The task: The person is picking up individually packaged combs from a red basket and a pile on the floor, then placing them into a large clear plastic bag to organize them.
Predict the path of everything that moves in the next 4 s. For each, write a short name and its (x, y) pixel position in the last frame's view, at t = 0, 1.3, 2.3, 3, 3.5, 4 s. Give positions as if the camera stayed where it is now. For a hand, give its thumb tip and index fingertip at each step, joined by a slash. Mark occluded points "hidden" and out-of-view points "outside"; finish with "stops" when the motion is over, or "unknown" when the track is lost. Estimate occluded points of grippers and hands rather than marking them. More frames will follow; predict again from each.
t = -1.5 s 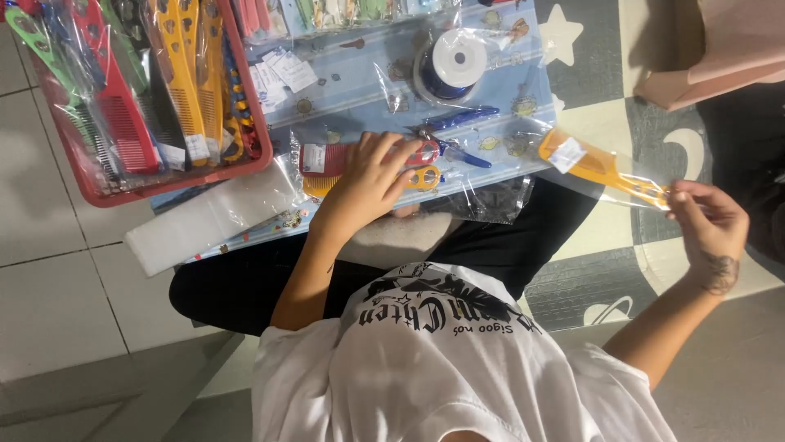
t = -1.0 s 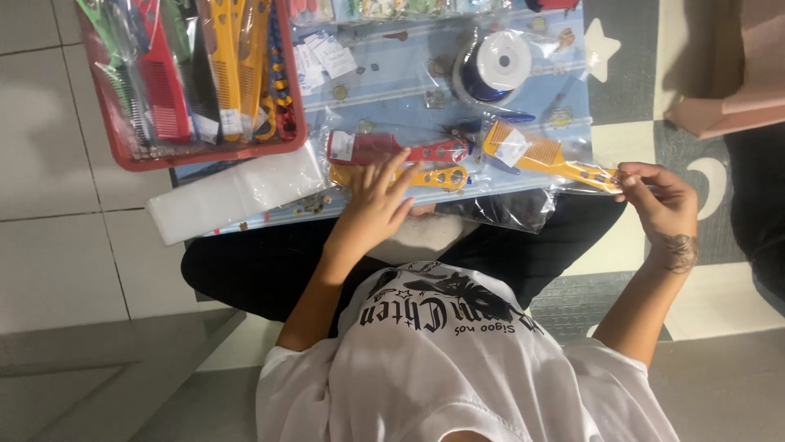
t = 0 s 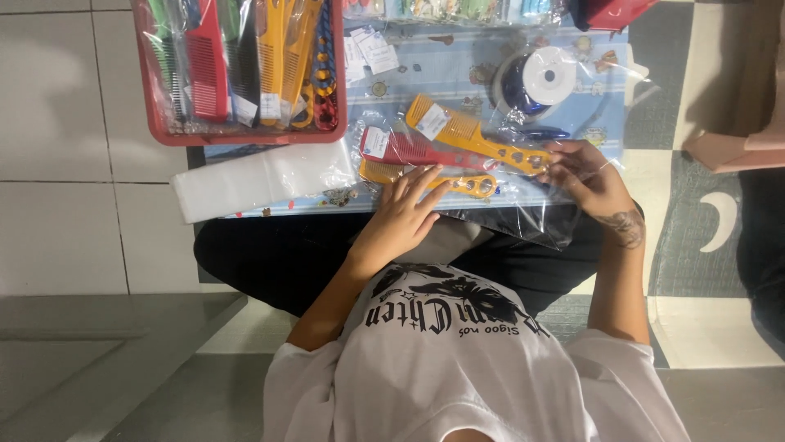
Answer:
yellow packaged comb: (476, 138) (431, 156) stops
red packaged comb: (206, 59) (206, 59) (202, 59) (425, 134) (572, 227) (715, 175)
large clear plastic bag: (491, 147) (481, 147) (474, 146) (492, 146) stops
red packaged comb with white label: (427, 152) (436, 182) stops
yellow packaged comb: (427, 179) (449, 204) (436, 211) stops
left hand: (437, 213)/(454, 181) (441, 213)/(453, 193) (227, 88)/(176, 30) (327, 183)/(344, 170) (474, 215)/(491, 207) (405, 171)/(410, 138)
right hand: (549, 170)/(550, 143) (505, 154)/(492, 143) (587, 160)/(584, 145) (630, 197)/(678, 131) (621, 240)/(639, 221) outside

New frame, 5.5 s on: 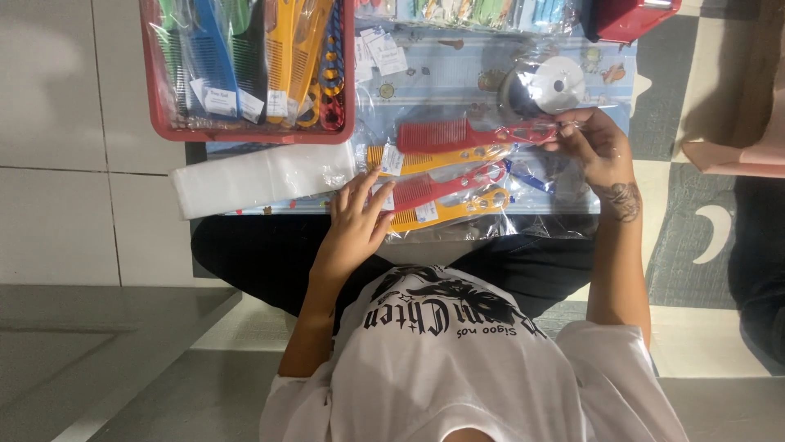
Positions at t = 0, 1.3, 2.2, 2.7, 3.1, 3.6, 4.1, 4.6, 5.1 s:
red packaged comb: (476, 135) (433, 137) stops
blue packaged comb: (213, 55) (213, 55) (211, 21) (484, 136) (561, 238) (570, 190) (709, 181) (649, 210) (559, 158)
left hand: (393, 215)/(395, 184) (288, 173)/(280, 125) (206, 27)/outside (427, 166)/(431, 148) (473, 233)/(502, 235) (478, 196)/(507, 179) (389, 175)/(397, 145) (358, 188)/(349, 143) (375, 192)/(373, 157)
right hand: (565, 124)/(559, 117) (557, 151)/(546, 128) (663, 160)/(667, 149) (595, 202)/(628, 131) (657, 242)/(674, 187) (661, 235)/(674, 231) outside (741, 224)/(739, 216) (646, 159)/(642, 150)

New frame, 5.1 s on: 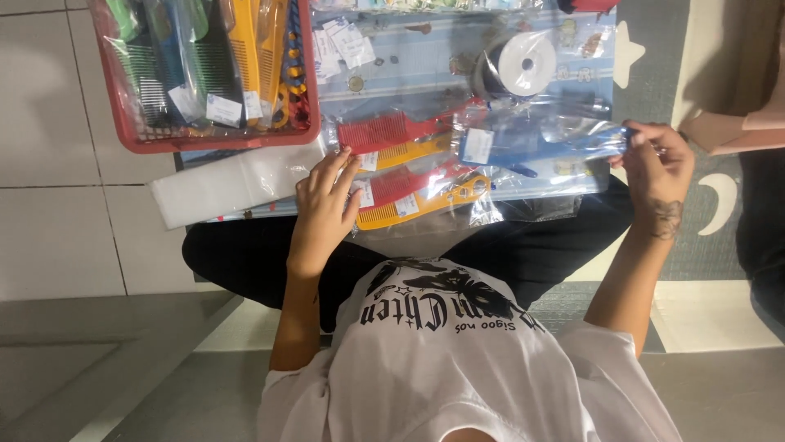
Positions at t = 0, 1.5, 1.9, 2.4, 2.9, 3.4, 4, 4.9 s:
blue packaged comb: (546, 144) (413, 103) (416, 113) (405, 110) stops
black packaged comb: (217, 64) (217, 64) (217, 64) (217, 64) (217, 64) (217, 64) (217, 64) (222, 49)
left hand: (361, 191)/(356, 157) (361, 200)/(362, 167) (362, 200)/(362, 167) (363, 205)/(365, 171) (330, 204)/(326, 167) (344, 209)/(343, 172) (242, 178)/(222, 122) (227, 44)/outside
right hand: (637, 138)/(632, 129) (496, 100)/(491, 92) (504, 99)/(496, 97) (490, 107)/(477, 99) (559, 101)/(546, 84) (607, 85)/(606, 64) (607, 83)/(602, 77) (601, 91)/(605, 82)

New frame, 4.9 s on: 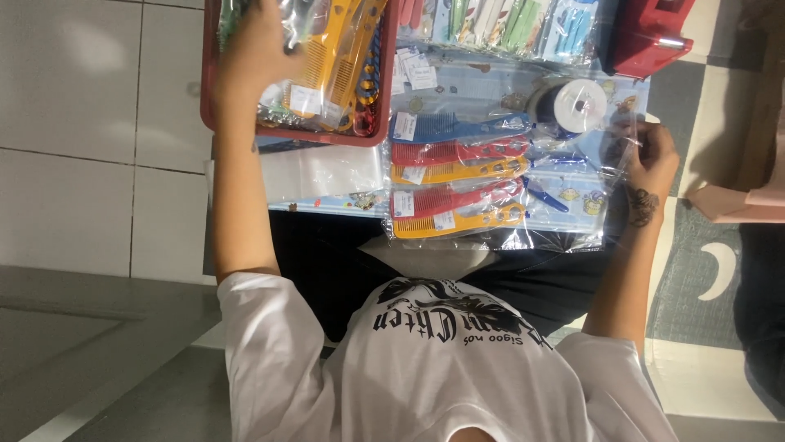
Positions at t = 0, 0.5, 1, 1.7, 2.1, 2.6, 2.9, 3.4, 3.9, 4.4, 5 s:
black packaged comb: (294, 49) (259, 17) (606, 193) (646, 200) (670, 212) (656, 215) (651, 219) (731, 185) (593, 145) (458, 106) (444, 111)
large clear plastic bag: (508, 160) (506, 158) (519, 163) (520, 157) (514, 158) (509, 157) (497, 159) (515, 166) (556, 169) (498, 150) (493, 151)
left hand: (296, 46)/outside outside/(238, 16) (558, 186)/(563, 172) (526, 103)/(545, 83) (429, 201)/(442, 186) (599, 180)/(616, 177) (556, 140)/(546, 146) (594, 138)/(608, 151) (647, 76)/(697, 69) (427, 221)/(438, 192) (424, 188)/(428, 150)
right hand: (625, 140)/(630, 131) (627, 140)/(629, 127) (639, 194)/(657, 169) (715, 199)/(731, 185) (777, 213)/(749, 193) (744, 201)/(721, 190) (749, 212)/(722, 202) outside (587, 147)/(597, 136) (525, 136)/(513, 113) (508, 128)/(500, 110)

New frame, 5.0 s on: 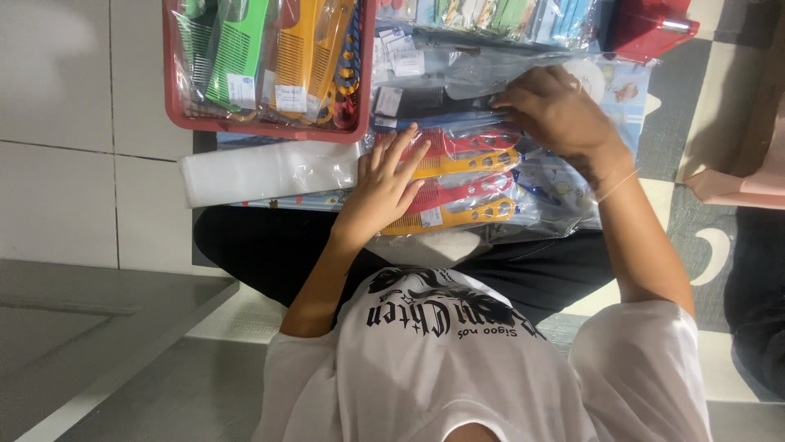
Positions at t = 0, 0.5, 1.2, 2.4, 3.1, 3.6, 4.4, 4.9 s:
green packaged comb: (238, 49) (238, 49) (321, 30) (698, 174) (678, 127) (573, 125) (467, 102) (444, 94)
left hand: (420, 181)/(425, 141) (335, 133)/(343, 97) (287, 49)/(281, 20) (408, 179)/(416, 157) (428, 197)/(437, 179) (408, 182)/(409, 159) (451, 208)/(462, 178) (454, 224)/(463, 188)
right hand: (508, 119)/(500, 100) (540, 119)/(530, 98) (743, 170)/(771, 148) (769, 179)/(776, 173) (754, 113)/(769, 93) (625, 133)/(674, 101) (543, 124)/(546, 109) (528, 99)/(521, 86)

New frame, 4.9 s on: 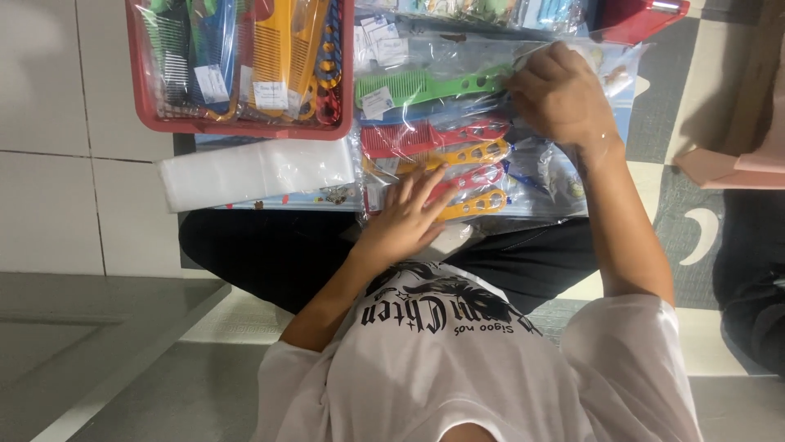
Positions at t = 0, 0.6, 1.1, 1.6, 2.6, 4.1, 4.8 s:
yellow packaged comb: (271, 52) (271, 52) (271, 52) (271, 52) (271, 52) (289, 41) (428, 48)
large clear plastic bag: (485, 135) (485, 136) (473, 154) (467, 155) (468, 153) (479, 148) (479, 148)
red packaged comb with white label: (451, 184) (451, 184) (419, 193) (416, 194) (421, 191) stops
yellow packaged comb: (451, 209) (451, 209) (414, 220) stops
left hand: (447, 219)/(454, 183) (429, 216)/(470, 194) (397, 220)/(449, 222) (409, 243)/(434, 219) (421, 218)/(446, 194) (279, 58)/outside (377, 80)/(406, 50)
right hand: (518, 89)/(510, 76) (495, 99)/(479, 70) (517, 148)/(512, 131) (501, 136)/(489, 122) (464, 129)/(464, 110) (629, 197)/(631, 184) (637, 210)/(656, 186)

